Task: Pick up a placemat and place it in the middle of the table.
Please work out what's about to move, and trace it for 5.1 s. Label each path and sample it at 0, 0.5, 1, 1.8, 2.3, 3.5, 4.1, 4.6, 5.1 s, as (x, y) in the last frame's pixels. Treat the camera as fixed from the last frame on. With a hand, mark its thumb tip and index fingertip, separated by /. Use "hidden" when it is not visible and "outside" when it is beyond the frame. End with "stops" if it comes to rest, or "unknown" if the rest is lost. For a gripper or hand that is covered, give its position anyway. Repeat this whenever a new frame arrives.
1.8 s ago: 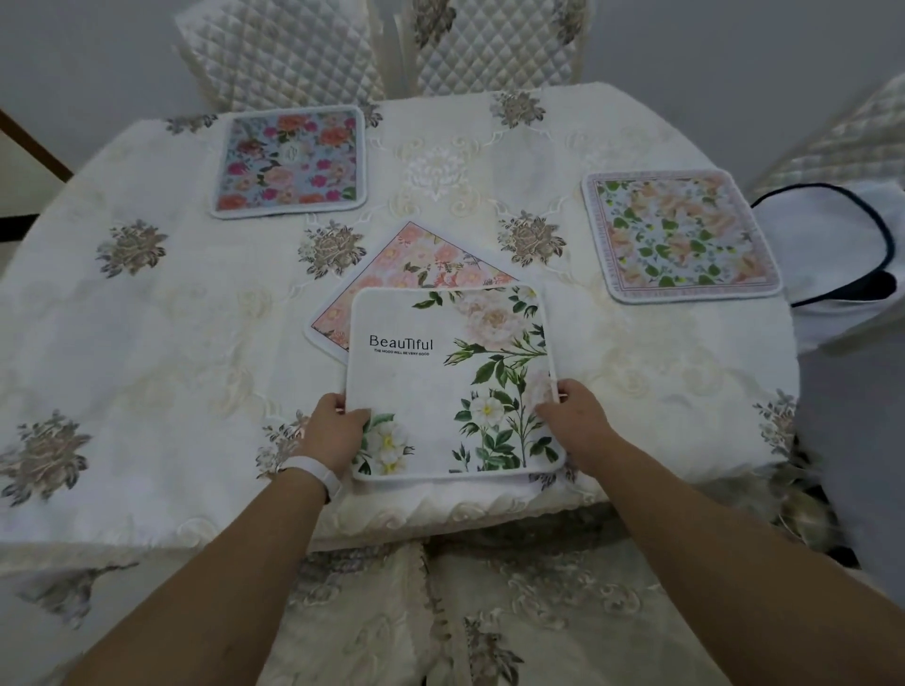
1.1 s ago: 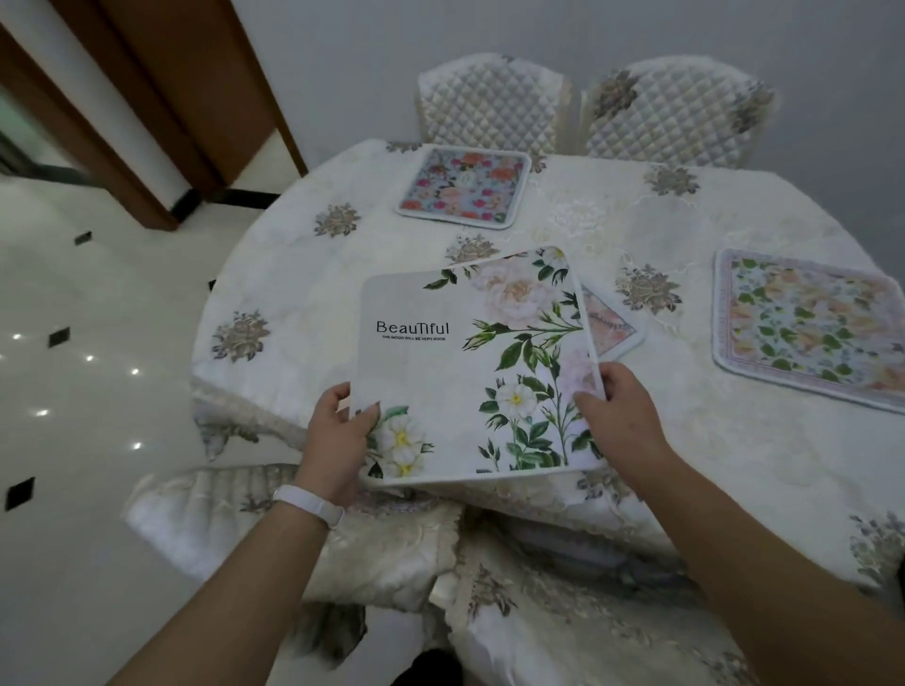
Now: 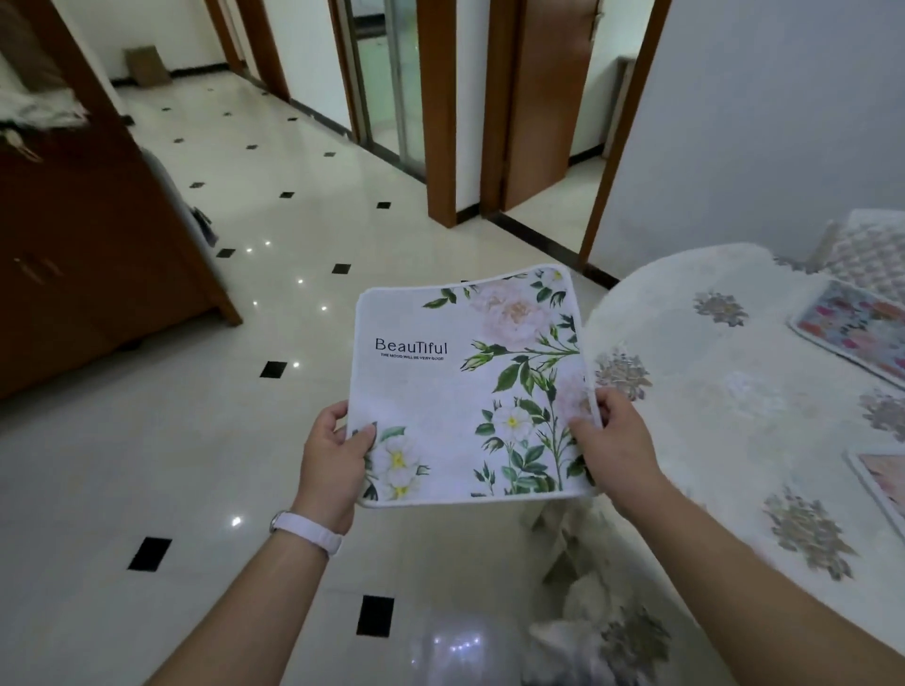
white floral placemat with 'Beautiful' text: (472, 390) (378, 298) (407, 209) (451, 138) (528, 132) (730, 94) (844, 102) outside outside
left hand: (373, 425)/(362, 407) (305, 334)/(296, 320) (347, 232)/(339, 221) (409, 146)/(408, 136) (488, 131)/(490, 121) (699, 96)/(705, 87) (814, 99)/(826, 95) outside outside
right hand: (576, 411)/(576, 409) (455, 309)/(456, 308) (466, 222)/(466, 220) (486, 156)/(487, 149) (553, 157)/(556, 154) (735, 112)/(737, 109) (834, 122)/(838, 118) outside outside

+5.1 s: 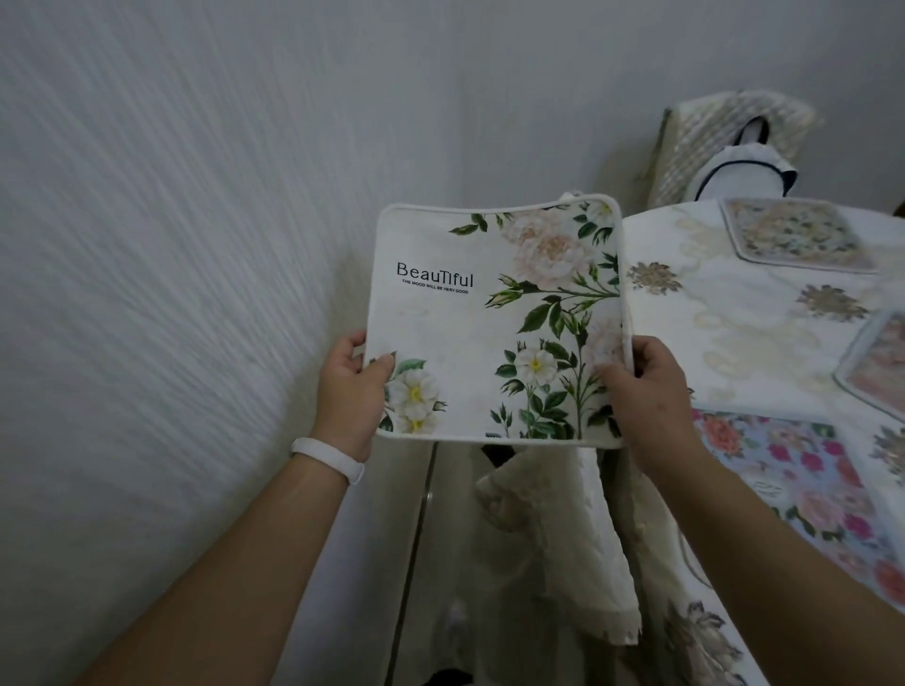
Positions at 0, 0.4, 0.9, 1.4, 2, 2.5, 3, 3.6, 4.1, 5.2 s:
white floral placemat with 'Beautiful' text: (498, 322) (541, 290) (562, 246) (607, 226) (691, 233) (717, 264) (701, 307) (690, 324) stops
left hand: (390, 356)/(382, 334) (446, 299)/(440, 280) (480, 242)/(476, 227) (537, 202)/(537, 189) (618, 181)/(624, 167) (663, 187)/(671, 178) (670, 226)/(679, 219) (660, 241)/(669, 240) (622, 261)/(655, 249) (625, 259)/(650, 251)
right hand: (603, 360)/(607, 348) (606, 308)/(614, 302) (619, 247)/(624, 243) (666, 226)/(672, 221) (720, 225)/(724, 229) (725, 248)/(726, 251) (700, 299)/(700, 301) (682, 324)/(693, 334) (633, 317)/(672, 330) (640, 317)/(674, 328)

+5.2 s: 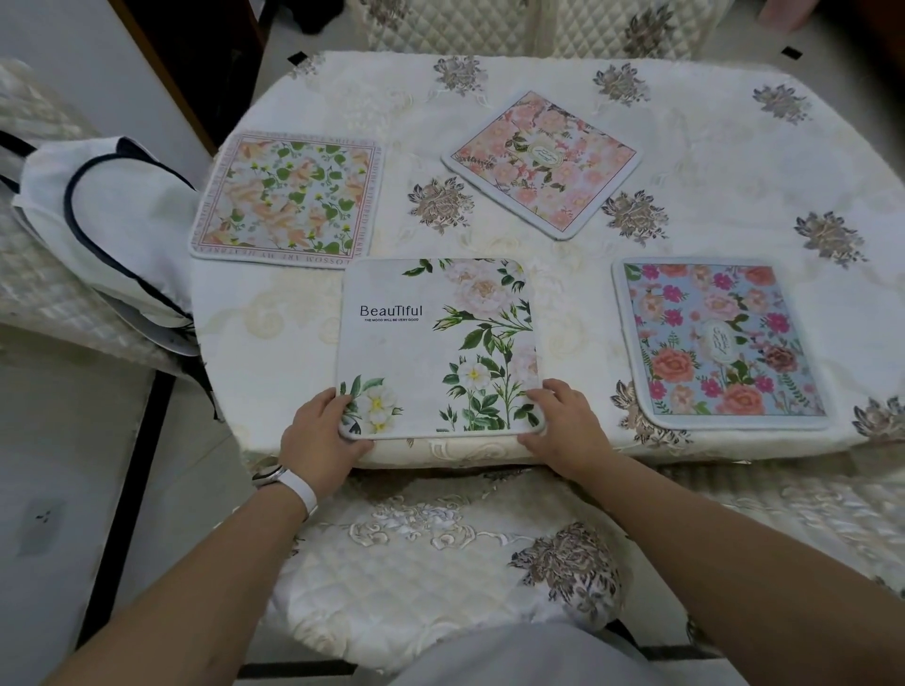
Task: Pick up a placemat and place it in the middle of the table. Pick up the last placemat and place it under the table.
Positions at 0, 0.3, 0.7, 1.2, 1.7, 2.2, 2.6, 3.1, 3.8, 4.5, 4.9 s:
left hand: (369, 441)/(345, 396) (372, 419)/(357, 386) (488, 386)/(468, 347) (791, 358)/(734, 318) outside/(862, 302) outside outside outside outside outside outside
right hand: (520, 436)/(530, 390) (531, 416)/(538, 384) (621, 354)/(615, 327) (902, 345)/(871, 304) outside outside outside outside outside outside outside

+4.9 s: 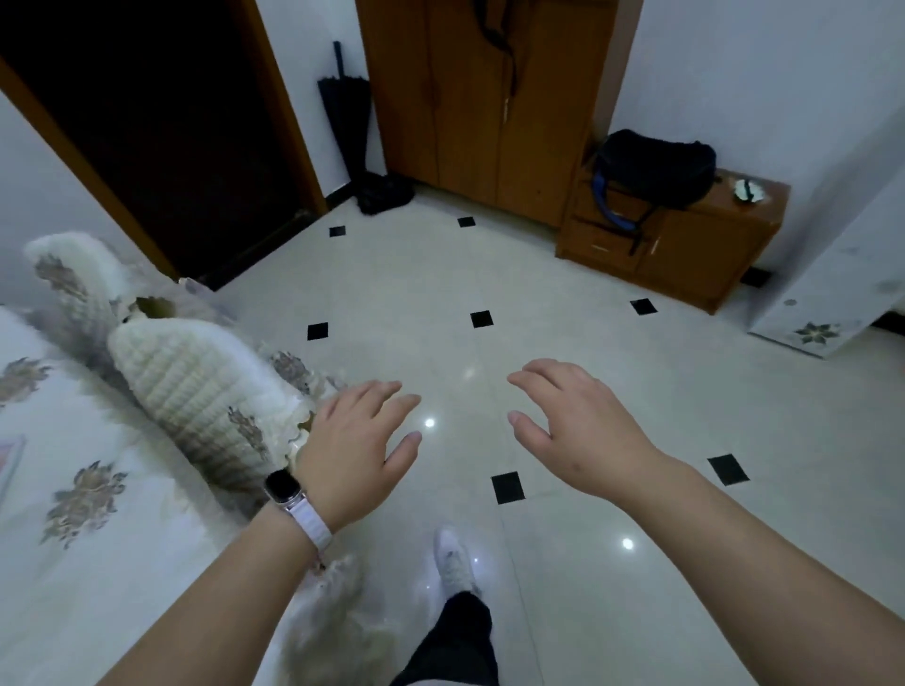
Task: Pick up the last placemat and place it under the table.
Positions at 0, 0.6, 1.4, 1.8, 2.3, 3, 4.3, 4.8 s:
pink floral placemat: (9, 464) (9, 464) (9, 464) (9, 464) (9, 464) (9, 464) outside outside
left hand: (411, 435)/(409, 405) (301, 257)/(301, 248) (184, 228)/(173, 231) (131, 223)/(115, 235) (10, 277)/outside outside outside outside
right hand: (516, 412)/(514, 376) (364, 224)/(366, 213) (213, 179)/(202, 181) (162, 186)/(147, 190) (22, 219)/(6, 227) outside outside outside

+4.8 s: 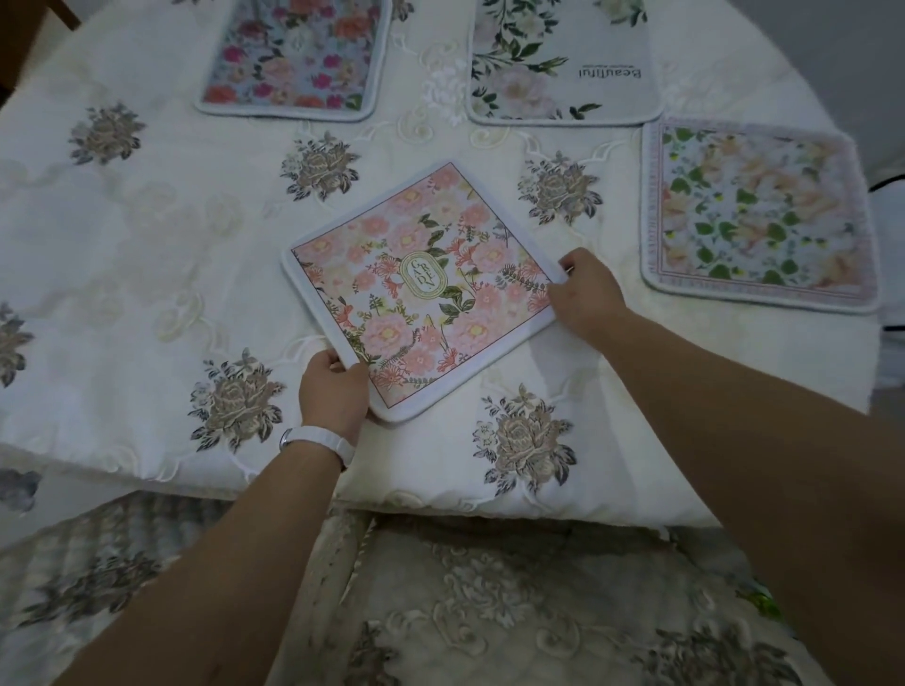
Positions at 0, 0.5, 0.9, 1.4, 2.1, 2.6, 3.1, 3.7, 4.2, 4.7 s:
pink floral placemat: (426, 281) (516, 340) (536, 375) (532, 386) stops
left hand: (363, 360)/(362, 355) (416, 384)/(409, 362) (428, 409)/(416, 377) (419, 421)/(408, 389) (425, 508)/(413, 414) (426, 503)/(414, 412) (428, 504)/(416, 411) (427, 465)/(422, 409) (352, 627)/(374, 523) outside
right hand: (558, 283)/(560, 272) (641, 409)/(656, 408) (659, 474)/(672, 472) (645, 490)/(649, 464) (621, 518)/(647, 447) (623, 520)/(648, 456) (622, 522)/(648, 458) (630, 484)/(639, 439) (648, 678)/(655, 574) unknown

